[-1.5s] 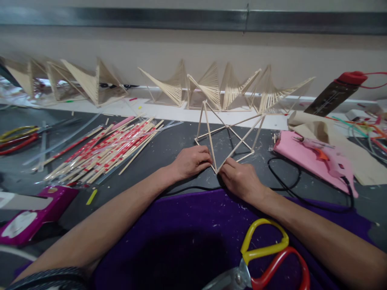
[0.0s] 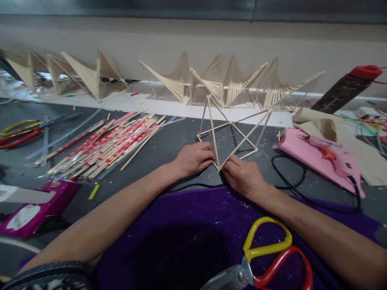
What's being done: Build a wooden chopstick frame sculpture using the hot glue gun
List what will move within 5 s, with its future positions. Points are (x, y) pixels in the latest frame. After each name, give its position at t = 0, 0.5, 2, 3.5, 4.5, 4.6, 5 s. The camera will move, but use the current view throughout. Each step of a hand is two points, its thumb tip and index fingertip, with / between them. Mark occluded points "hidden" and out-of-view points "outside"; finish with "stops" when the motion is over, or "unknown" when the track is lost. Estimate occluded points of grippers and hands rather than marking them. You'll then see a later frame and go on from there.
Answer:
left hand: (214, 161)/(214, 162) (214, 163)/(214, 165) (216, 176)/(221, 171) (217, 178)/(214, 177) (217, 178)/(214, 176) (217, 178)/(219, 172) (218, 179)/(219, 175)

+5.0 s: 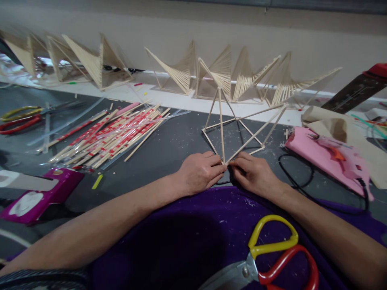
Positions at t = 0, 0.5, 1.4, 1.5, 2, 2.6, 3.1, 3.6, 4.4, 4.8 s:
left hand: (224, 175)/(224, 170) (215, 163)/(211, 164) (218, 168)/(222, 162) (218, 168)/(222, 162) (214, 162)/(211, 162) (214, 159)/(208, 162) (211, 161)/(217, 161) (216, 162)/(219, 161) (218, 167)/(214, 166) (217, 166)/(223, 160)
right hand: (235, 168)/(228, 168) (242, 165)/(239, 164) (237, 167)/(234, 167) (237, 167)/(236, 169) (242, 173)/(239, 175) (255, 152)/(254, 157) (231, 178)/(222, 172) (232, 174)/(227, 175) (249, 164)/(248, 164) (246, 161)/(245, 160)

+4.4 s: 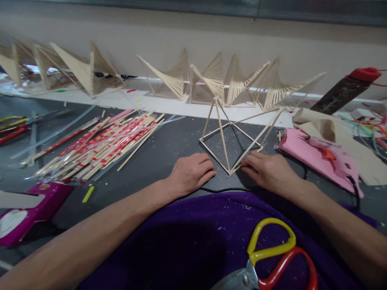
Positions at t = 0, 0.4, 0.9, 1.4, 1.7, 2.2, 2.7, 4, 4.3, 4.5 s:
open wooden chopstick frame: (236, 135) (235, 134) (233, 130) (230, 127) (232, 130) (232, 128) (232, 127) (239, 128) stops
scissors with yellow and red handles: (265, 264) (265, 264) (265, 264) (265, 264) (265, 264) (265, 264) (265, 264) (265, 277) (280, 232) (286, 223)
left hand: (215, 172)/(211, 171) (214, 171)/(219, 165) (213, 171)/(217, 161) (214, 159)/(209, 151) (210, 156)/(208, 151) (208, 162)/(204, 165) (207, 160)/(203, 169) (214, 152)/(215, 149) stops
right hand: (245, 167)/(244, 168) (242, 165)/(241, 164) (237, 164)/(236, 163) (233, 160)/(232, 162) (229, 162)/(229, 163) (227, 159)/(226, 160) (227, 157)/(227, 160) (284, 261)/(266, 257) (284, 254)/(271, 234) (284, 249)/(272, 231)

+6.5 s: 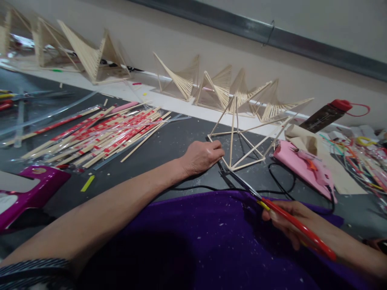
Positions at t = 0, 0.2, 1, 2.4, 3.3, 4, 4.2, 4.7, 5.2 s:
open wooden chopstick frame: (243, 136) (243, 136) (239, 133) (231, 135) stops
scissors with yellow and red handles: (272, 206) (272, 206) hidden (267, 233) stops
left hand: (222, 156)/(220, 156) (222, 156)/(220, 156) (212, 148)/(214, 148) (209, 158)/(212, 155) (210, 157)/(211, 158) (212, 152)/(211, 154) (212, 151)/(212, 151) (210, 149)/(211, 144) (209, 149)/(210, 143)

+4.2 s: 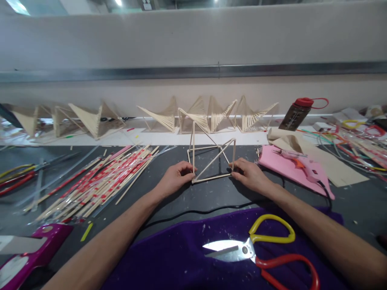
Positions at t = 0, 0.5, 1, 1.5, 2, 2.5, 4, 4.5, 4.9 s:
left hand: (195, 175)/(197, 175) (193, 173)/(195, 168) stops
right hand: (234, 174)/(230, 171) (232, 175)/(229, 175) (233, 178)/(230, 177) (233, 179)/(230, 177) (233, 179)/(231, 179) (233, 179)/(232, 179) (232, 180)/(232, 180) (233, 180)/(232, 180) (237, 175)/(234, 177)

